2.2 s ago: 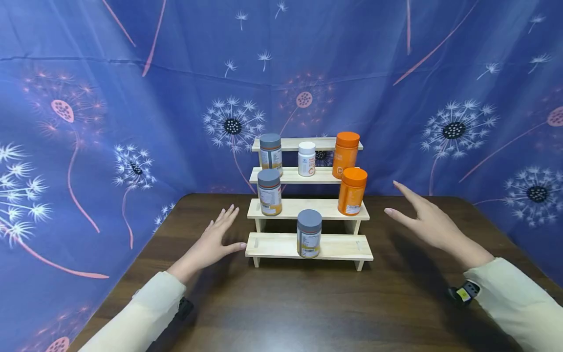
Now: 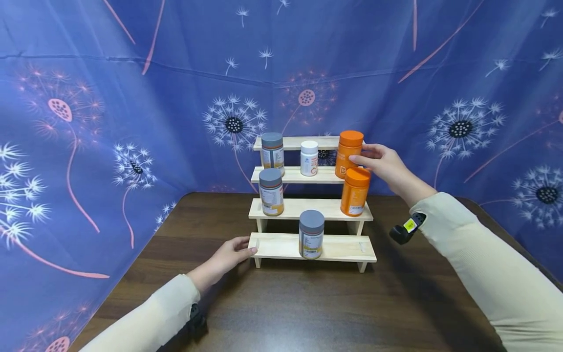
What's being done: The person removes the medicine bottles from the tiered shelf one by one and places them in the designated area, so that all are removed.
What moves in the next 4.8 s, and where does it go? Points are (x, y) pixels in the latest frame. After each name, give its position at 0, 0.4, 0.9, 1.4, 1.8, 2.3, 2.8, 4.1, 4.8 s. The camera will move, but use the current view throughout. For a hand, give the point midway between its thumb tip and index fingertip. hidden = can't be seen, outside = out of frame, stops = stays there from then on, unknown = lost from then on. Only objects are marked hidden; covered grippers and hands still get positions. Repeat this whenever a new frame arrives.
orange medicine bottle: (349, 154) (349, 155) (349, 154) (352, 154) (353, 151) (362, 150) (377, 151) (399, 168) (390, 184)
right hand: (364, 148) (360, 149) (358, 149) (360, 148) (362, 146) (369, 145) (386, 145) (409, 163) (401, 180)

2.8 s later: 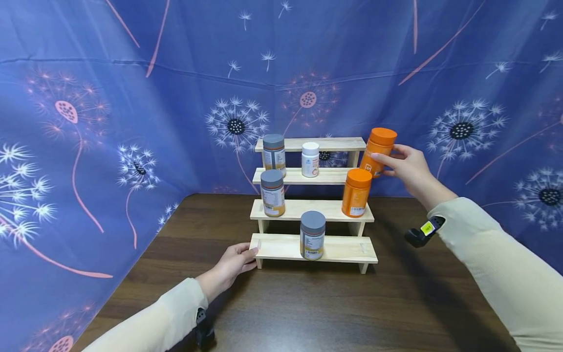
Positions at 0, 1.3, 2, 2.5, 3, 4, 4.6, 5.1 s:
orange medicine bottle: (377, 153) (399, 169) (391, 185) (383, 193) (381, 199) (385, 205) stops
right hand: (387, 146) (409, 164) (402, 181) (394, 189) (391, 195) (397, 200) (401, 193) (400, 186)

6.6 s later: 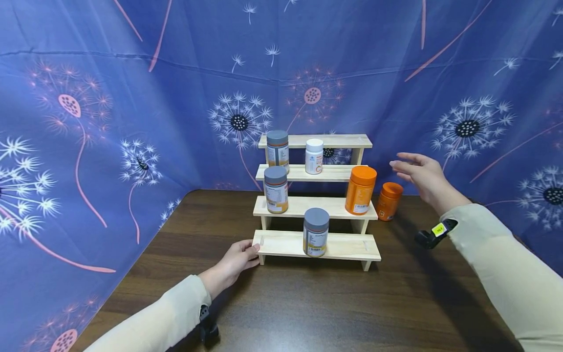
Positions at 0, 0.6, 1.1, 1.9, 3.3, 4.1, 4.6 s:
right hand: (402, 154) (390, 147) (381, 141) (358, 138) (322, 148) (320, 150) (319, 144)

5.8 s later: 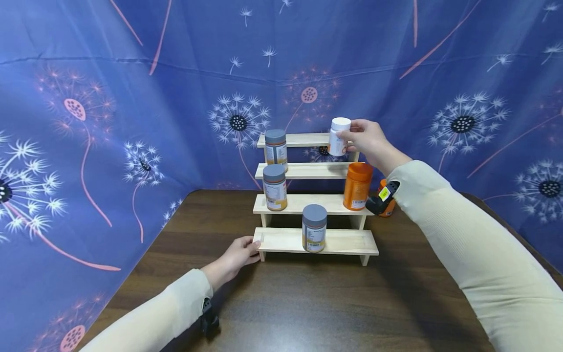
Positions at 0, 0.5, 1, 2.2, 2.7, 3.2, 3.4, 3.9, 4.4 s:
small white medicine bottle: (339, 137) (357, 136) (373, 142) (394, 157) (405, 163) (414, 168) (417, 171) (417, 179) (417, 190)
right hand: (349, 125) (367, 124) (384, 130) (406, 147) (417, 152) (426, 159) (430, 163) (431, 174) (431, 184)

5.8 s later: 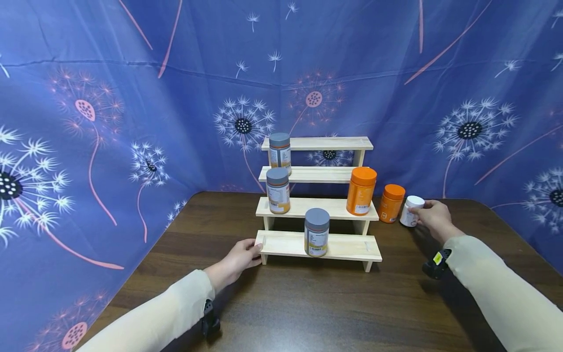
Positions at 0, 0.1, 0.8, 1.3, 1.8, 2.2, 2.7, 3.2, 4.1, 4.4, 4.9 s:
right hand: (426, 207) (425, 208) (424, 208) (429, 204) (432, 191) (430, 178) (423, 171) (417, 167) (402, 158) (396, 155) (385, 149)

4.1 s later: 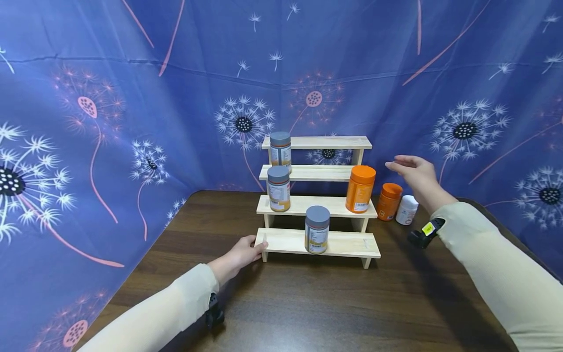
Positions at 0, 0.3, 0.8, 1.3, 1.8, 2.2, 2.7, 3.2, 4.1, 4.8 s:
right hand: (400, 158) (395, 154) (384, 148) (380, 139) (369, 136) (355, 135) (333, 136) (310, 140) (286, 143) (284, 142)

